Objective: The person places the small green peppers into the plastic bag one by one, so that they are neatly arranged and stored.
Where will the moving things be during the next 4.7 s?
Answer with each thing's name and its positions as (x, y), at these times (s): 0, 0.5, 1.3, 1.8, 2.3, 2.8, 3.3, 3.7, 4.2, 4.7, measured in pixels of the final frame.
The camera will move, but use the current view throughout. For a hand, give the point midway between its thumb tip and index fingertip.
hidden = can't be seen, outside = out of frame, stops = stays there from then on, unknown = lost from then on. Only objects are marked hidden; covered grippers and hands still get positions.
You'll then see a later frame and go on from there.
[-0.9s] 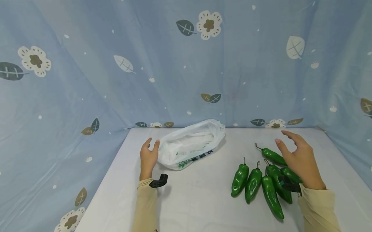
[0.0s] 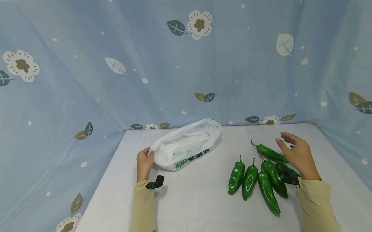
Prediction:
small green pepper: (271, 153) (271, 153) (270, 154) (270, 154) (269, 154) (268, 153) (265, 151) (261, 148) (247, 143) (232, 141)
right hand: (280, 137) (280, 145) (278, 153) (278, 155) (277, 156) (276, 156) (273, 154) (268, 150) (252, 143) (237, 140)

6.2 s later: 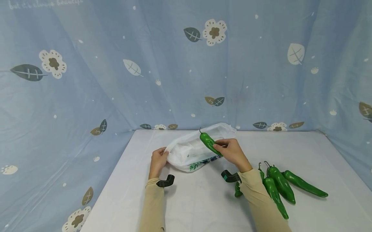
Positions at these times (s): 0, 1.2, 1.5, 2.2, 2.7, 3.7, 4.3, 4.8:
small green pepper: (211, 144) (194, 149) (192, 149) (186, 150) (183, 152) (182, 155) stops
right hand: (214, 145) (196, 150) (194, 150) (188, 151) (183, 155) (183, 158) (182, 159) (185, 155)

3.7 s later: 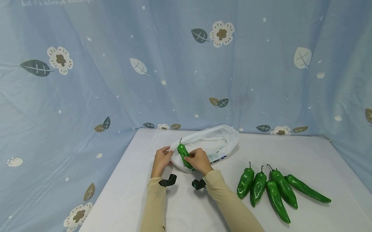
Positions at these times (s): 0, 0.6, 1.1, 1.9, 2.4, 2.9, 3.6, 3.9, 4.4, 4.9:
right hand: (185, 158) (185, 159) (188, 155) (193, 151) (205, 148) (224, 147) (248, 149) (258, 150) (277, 155) (295, 158)

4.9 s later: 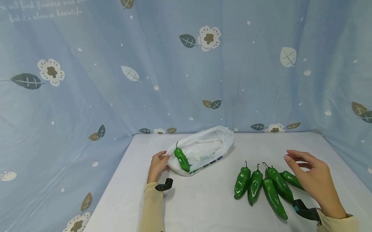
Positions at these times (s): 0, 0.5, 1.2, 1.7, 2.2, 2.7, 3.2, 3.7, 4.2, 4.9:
right hand: (287, 155) (295, 157) (308, 167) (310, 172) (308, 179) (309, 185) (309, 188) (307, 191) stops

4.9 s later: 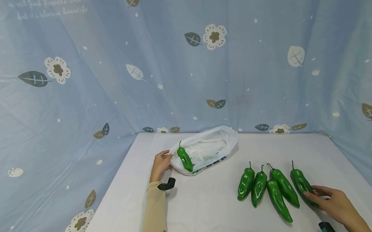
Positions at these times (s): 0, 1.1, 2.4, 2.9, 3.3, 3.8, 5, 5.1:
long green pepper: (303, 186) (291, 176) (265, 162) (257, 157) (247, 154) (236, 151) (218, 146) (216, 146)
right hand: (311, 196) (298, 181) (270, 167) (261, 162) (251, 159) (239, 155) (221, 150) (219, 149)

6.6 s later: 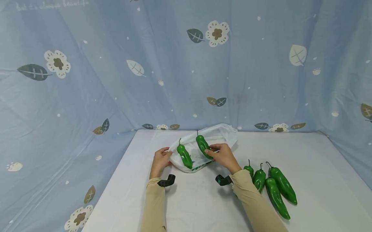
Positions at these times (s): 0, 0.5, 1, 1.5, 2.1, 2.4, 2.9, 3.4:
long green pepper: (204, 147) (201, 147) (199, 148) (196, 149) (194, 150) stops
right hand: (206, 150) (203, 151) (201, 152) (199, 152) (196, 154) stops

